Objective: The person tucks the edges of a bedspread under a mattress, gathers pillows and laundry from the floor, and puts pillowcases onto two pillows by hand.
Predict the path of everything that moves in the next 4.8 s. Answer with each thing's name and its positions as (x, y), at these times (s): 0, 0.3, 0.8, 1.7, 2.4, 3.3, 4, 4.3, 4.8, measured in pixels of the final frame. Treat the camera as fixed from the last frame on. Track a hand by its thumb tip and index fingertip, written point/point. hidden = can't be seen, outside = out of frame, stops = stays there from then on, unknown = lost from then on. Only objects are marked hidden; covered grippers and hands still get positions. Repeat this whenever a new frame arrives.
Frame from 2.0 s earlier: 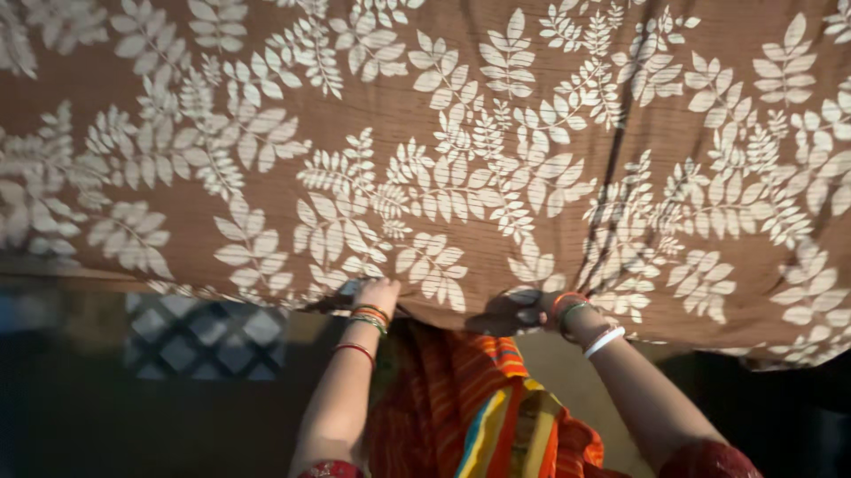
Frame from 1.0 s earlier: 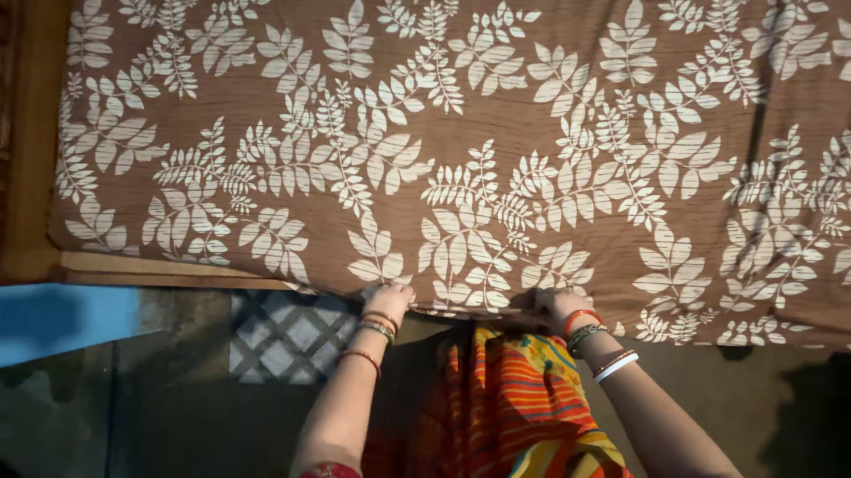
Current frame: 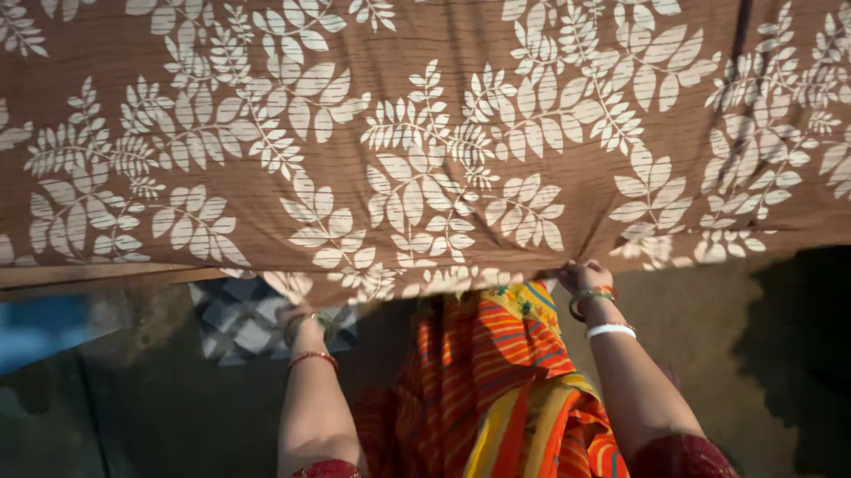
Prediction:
brown leaf-print bedspread: (432, 133) (423, 140) (410, 128) (406, 109) (448, 110) (498, 112) (389, 115) (376, 110) (413, 108)
left hand: (304, 292)/(300, 300) (307, 279)/(299, 286) (331, 237)/(360, 244) (371, 177)/(382, 168) (376, 242)/(373, 230) (307, 245)/(324, 238) (256, 236)/(275, 226) (237, 216)/(271, 211) (266, 228)/(271, 244)
right hand: (567, 259)/(572, 260) (566, 240)/(558, 247) (565, 207)/(539, 217) (560, 177)/(531, 165) (644, 177)/(623, 154) (630, 219)/(610, 197) (573, 205)/(555, 180) (574, 199)/(555, 179) (551, 232)/(540, 214)

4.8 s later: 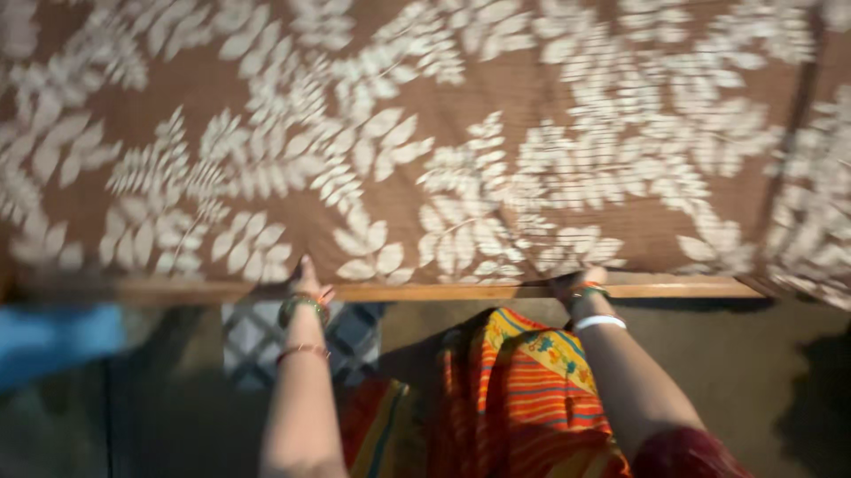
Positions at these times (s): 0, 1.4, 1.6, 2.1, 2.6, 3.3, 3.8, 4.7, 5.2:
brown leaf-print bedspread: (445, 139) (654, 94) (636, 76) (598, 113) (655, 133) (591, 165) (582, 177) (567, 160) (616, 133)
left hand: (308, 256)/(310, 272) (660, 282)/(662, 242) (650, 286)/(655, 246) (645, 281)/(636, 246) (657, 292)/(641, 250) (624, 303)/(609, 305) (618, 276)/(607, 293) (603, 273)/(603, 264) (796, 300)/(787, 251)
right hand: (585, 251)/(572, 234) outside outside/(850, 335) (791, 296)/(785, 297) outside outside (822, 297)/(774, 291) (791, 227)/(775, 223) (808, 281)/(791, 280)

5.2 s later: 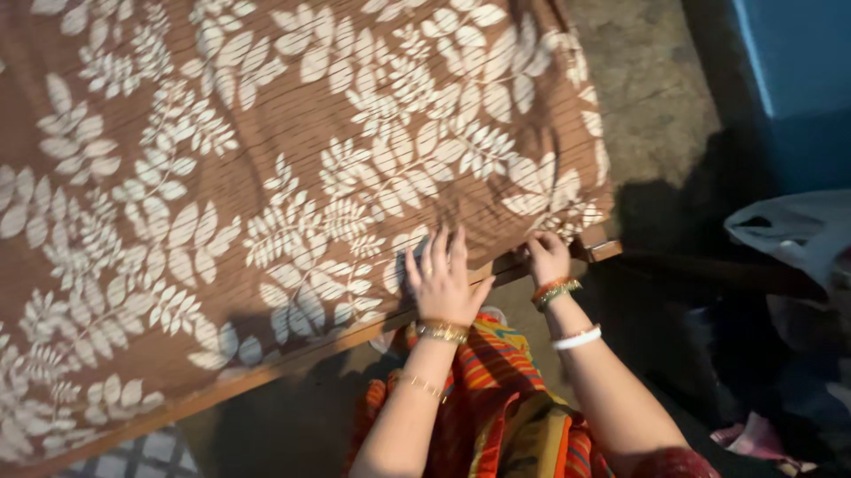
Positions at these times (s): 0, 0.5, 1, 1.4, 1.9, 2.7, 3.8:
brown leaf-print bedspread: (273, 173) (302, 160) (306, 159) (271, 165) (241, 176) (250, 110) (271, 50)
left hand: (487, 278)/(457, 237) (490, 228)/(477, 192) (537, 249)/(532, 212) (569, 267)/(535, 207) (457, 206)/(448, 176) (411, 161)/(432, 101) (490, 69)/(475, 73)
right hand: (533, 230)/(529, 229) (533, 189)/(577, 148) (517, 225)/(506, 207) (527, 255)/(532, 239) (480, 174)/(488, 133) (486, 200)/(495, 159) (504, 85)/(514, 78)

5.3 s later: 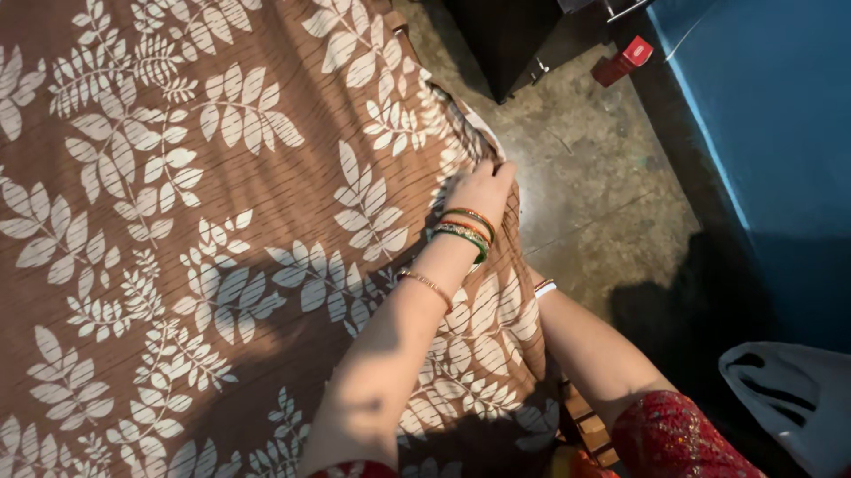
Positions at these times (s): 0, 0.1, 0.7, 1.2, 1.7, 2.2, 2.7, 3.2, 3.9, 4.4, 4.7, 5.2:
brown leaf-print bedspread: (226, 246) (222, 247) (211, 260) (207, 268) (209, 269) (191, 292) (204, 293) (192, 293) (174, 259) (178, 304) (166, 333) (163, 346)
left hand: (498, 186)/(507, 170) (493, 193)/(499, 180) (465, 214)/(460, 191) (466, 211)/(456, 195) (454, 217)/(442, 207) (448, 240)/(460, 232) (432, 304)/(410, 255) (451, 306)/(429, 242) (461, 306)/(446, 249) (363, 319)/(348, 274) (300, 304)/(278, 295) (370, 327)/(355, 310)
right hand: (475, 214)/(473, 196) (473, 221)/(469, 203) (471, 218)/(464, 221) (483, 209)/(466, 211) (443, 223)/(438, 215) (433, 159)/(412, 168) (467, 322)/(495, 261) (491, 294)/(482, 298) (502, 286)/(508, 281) (428, 314)/(439, 270) (441, 321)/(454, 276) (460, 304)/(463, 292)

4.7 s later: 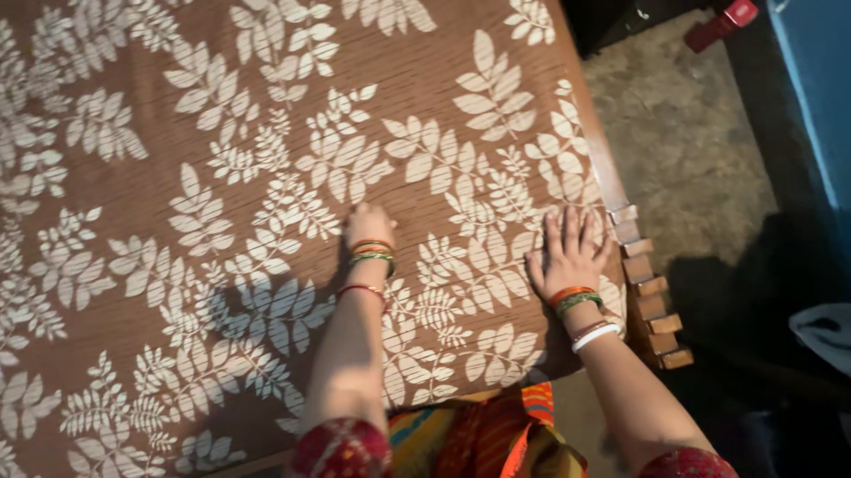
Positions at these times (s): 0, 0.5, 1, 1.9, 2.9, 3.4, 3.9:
brown leaf-print bedspread: (293, 219) (274, 237) (276, 239) (289, 203) (201, 47) stops
left hand: (396, 223)/(377, 213) (458, 252)/(446, 236) (472, 267)/(465, 251) (474, 281)/(477, 262) (500, 309)/(516, 244) (580, 322)/(644, 278) outside
right hand: (530, 254)/(551, 213) (551, 241)/(556, 232) (581, 243)/(582, 237) (465, 230)/(463, 190) (538, 261)/(573, 216) (590, 314)/(626, 276) outside

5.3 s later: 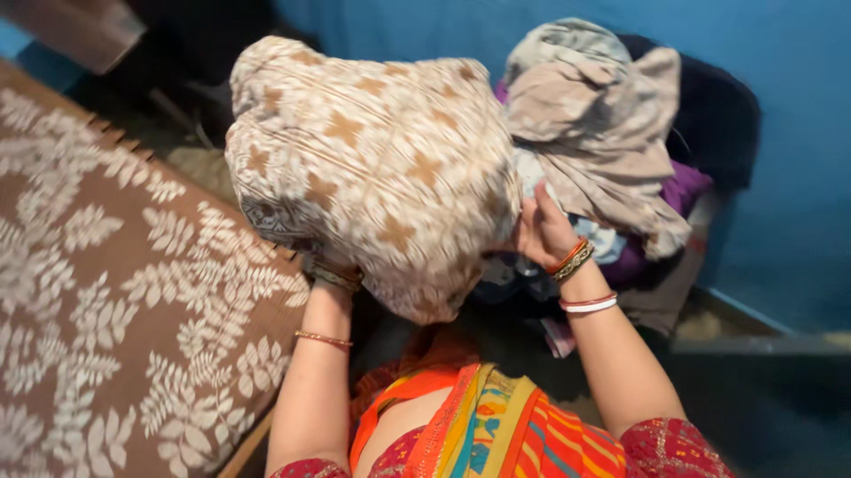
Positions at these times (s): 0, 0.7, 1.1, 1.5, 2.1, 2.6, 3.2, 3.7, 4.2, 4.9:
cream and tan patterned cloth with purple stripes: (372, 173) (214, 305) (66, 278) (71, 292) stops
pale beige leaf-print pillowcases: (598, 139) (598, 139) (598, 139) (598, 139) (598, 139) (537, 152) (504, 204) (287, 263) outside (71, 322)
left hand: (370, 223)/(363, 197) (157, 366)/(127, 350) (142, 388)/(118, 366) (201, 340)/(193, 306) (341, 263)/(344, 237) (379, 229)/(357, 170) (368, 240)/(363, 217) (157, 279)/(150, 256) outside (108, 339)/(105, 320)
right hand: (535, 186)/(489, 189) (242, 224)/(235, 208) (140, 261)/(141, 232) (249, 279)/(248, 261) (485, 161)/(518, 122) (458, 157)/(461, 152) (463, 241)/(454, 194) (318, 247)/(297, 223) outside (169, 291)/(162, 267)

